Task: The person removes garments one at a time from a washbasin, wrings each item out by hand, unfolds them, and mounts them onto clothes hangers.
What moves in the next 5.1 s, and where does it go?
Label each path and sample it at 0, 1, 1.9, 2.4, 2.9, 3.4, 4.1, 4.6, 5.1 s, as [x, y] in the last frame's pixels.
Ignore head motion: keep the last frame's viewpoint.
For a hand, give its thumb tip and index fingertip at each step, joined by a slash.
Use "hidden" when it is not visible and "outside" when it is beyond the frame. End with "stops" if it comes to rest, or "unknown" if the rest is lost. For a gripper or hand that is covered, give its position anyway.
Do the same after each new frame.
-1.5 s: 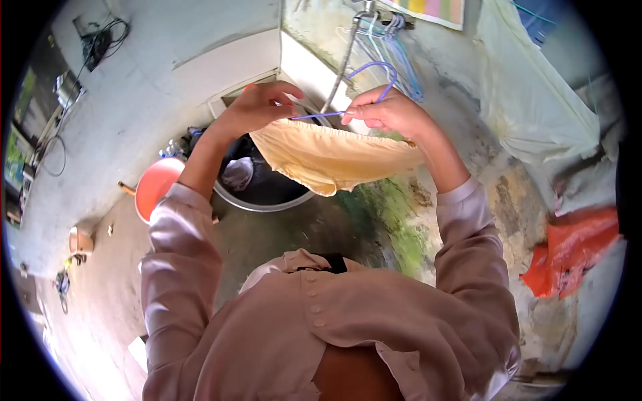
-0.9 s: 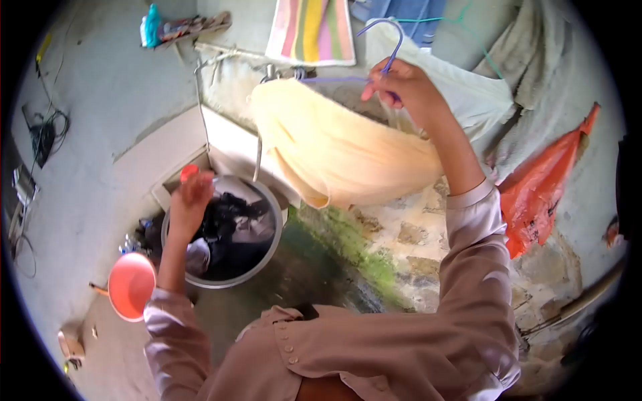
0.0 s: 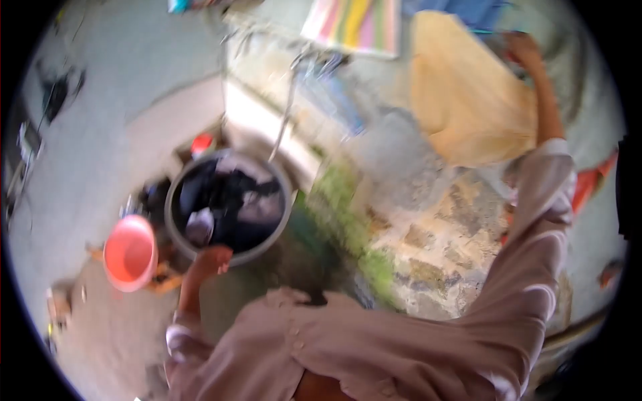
pale yellow underwear: [469, 100] [460, 118] stops
black drawstring pants: [233, 190] [233, 190] [230, 205] [239, 211] [233, 204] [240, 214] [226, 212] [196, 135] [215, 178]
left hand: [225, 257]/[230, 255] [219, 303]/[222, 304] [231, 271]/[232, 272] [232, 253]/[231, 253] [226, 213]/[224, 217] [221, 235]/[220, 225] [190, 220]/[197, 215] [127, 119]/[133, 111] unknown
right hand: [503, 31]/[506, 40] [246, 243]/[239, 228] [239, 232]/[237, 224] [247, 224]/[248, 223] [223, 198]/[222, 195] [257, 220]/[254, 215] [252, 198]/[245, 195] [230, 87]/[221, 87] unknown

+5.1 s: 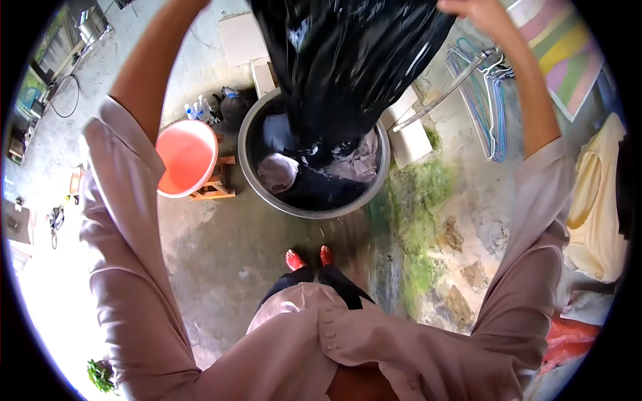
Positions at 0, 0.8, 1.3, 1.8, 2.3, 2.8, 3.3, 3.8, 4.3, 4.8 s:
black drawstring pants: [323, 124] [320, 162] [323, 158] [334, 112] [325, 135] [317, 160] [319, 155] [336, 97] [331, 155] [278, 51]

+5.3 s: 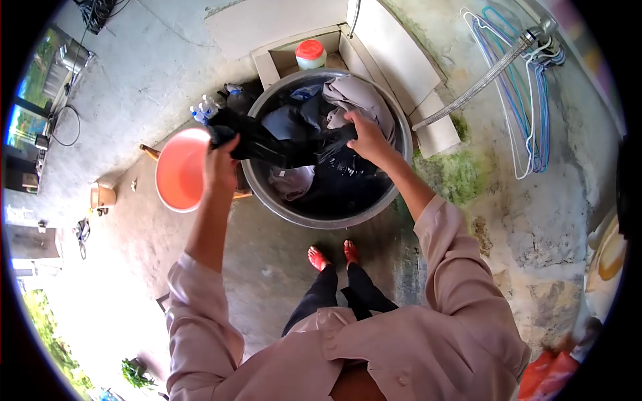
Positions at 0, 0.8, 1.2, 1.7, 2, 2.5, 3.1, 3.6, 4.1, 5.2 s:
black drawstring pants: [281, 148] [316, 132] [324, 162] [334, 167] [330, 161] [321, 156] [336, 181] [341, 178] [339, 178] [334, 182]
left hand: [235, 134]/[229, 126] [313, 150]/[312, 129] [328, 182]/[317, 156] [302, 250]/[301, 247] [310, 235]/[311, 232] [300, 154]/[340, 149] [318, 170]/[339, 159] [343, 177]/[351, 184] [351, 174]/[340, 173] [334, 179]/[338, 181]
right hand: [344, 145]/[349, 119] [310, 129]/[315, 112] [329, 157]/[327, 147] [335, 180]/[333, 174] [341, 156]/[344, 158] [331, 166]/[328, 161] [349, 178]/[342, 176] [332, 150]/[330, 151] [323, 157]/[331, 130] [327, 140]/[329, 139]

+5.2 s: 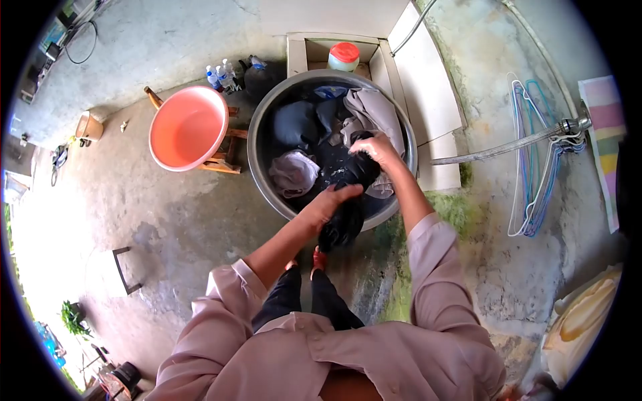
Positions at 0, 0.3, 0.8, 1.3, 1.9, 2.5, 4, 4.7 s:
black drawstring pants: [350, 190] [353, 202] [348, 185] [349, 182] [362, 189] [332, 190] [382, 162] [349, 189]
left hand: [357, 188]/[355, 191] [362, 192]/[364, 203] [332, 176]/[341, 201] [333, 168]/[337, 188] [370, 189]/[367, 190] [346, 202]/[322, 198] [380, 179]/[386, 155] [370, 234]/[382, 230]
right hand: [355, 147]/[355, 147] [339, 165]/[349, 144] [391, 123]/[361, 129] [395, 162]/[367, 139] [376, 129]/[364, 131] [332, 165]/[343, 158] [361, 130]/[357, 128] [317, 160]/[321, 164]

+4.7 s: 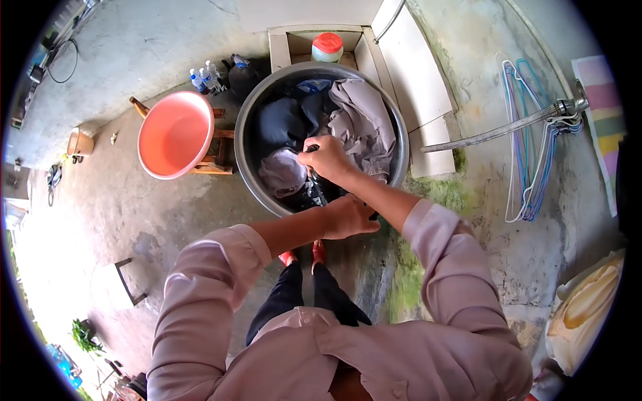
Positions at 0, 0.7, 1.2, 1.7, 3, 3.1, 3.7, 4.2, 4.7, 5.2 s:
black drawstring pants: [336, 185] [341, 206] [325, 250] [295, 366] [314, 388] [303, 399] outside outside outside outside
left hand: [362, 229]/[374, 224] [345, 241]/[362, 224] [295, 242]/[309, 219] [302, 350]/[308, 331] [300, 392]/[277, 370] outside/[266, 378] [166, 384]/[158, 393] unknown
right hand: [301, 158]/[305, 162] [337, 169]/[339, 183] [340, 226]/[333, 194] [245, 311]/[243, 306] [357, 390]/[364, 381] [357, 400]/[365, 386] outside unknown

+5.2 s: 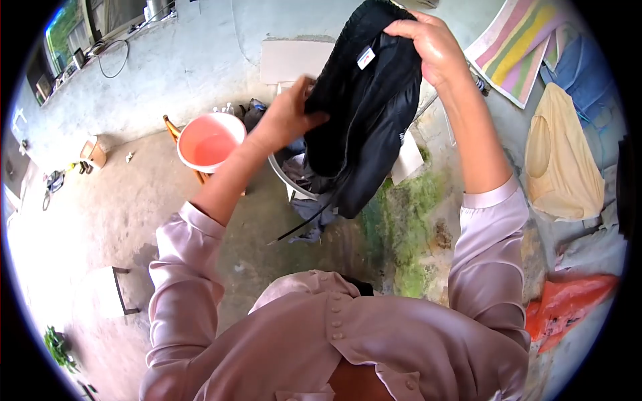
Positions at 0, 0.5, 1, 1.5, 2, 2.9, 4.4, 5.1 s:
black drawstring pants: [363, 115] [339, 151] [334, 132] [329, 119] [339, 135] [355, 125] [322, 182] [333, 181]
left hand: [322, 117]/[319, 84] [257, 70]/[261, 64] [280, 50]/[288, 42] [260, 50]/[267, 46] [281, 67]/[288, 65] [371, 54]/[374, 64] [340, 151]/[341, 147] [355, 131]/[349, 139]
right hand: [386, 30]/[384, 16] [429, 108]/[420, 104] [428, 107]/[424, 104] [430, 85]/[424, 81] [429, 86]/[426, 90] [395, 123]/[388, 138] [427, 84]/[414, 89] [382, 176]/[371, 173]

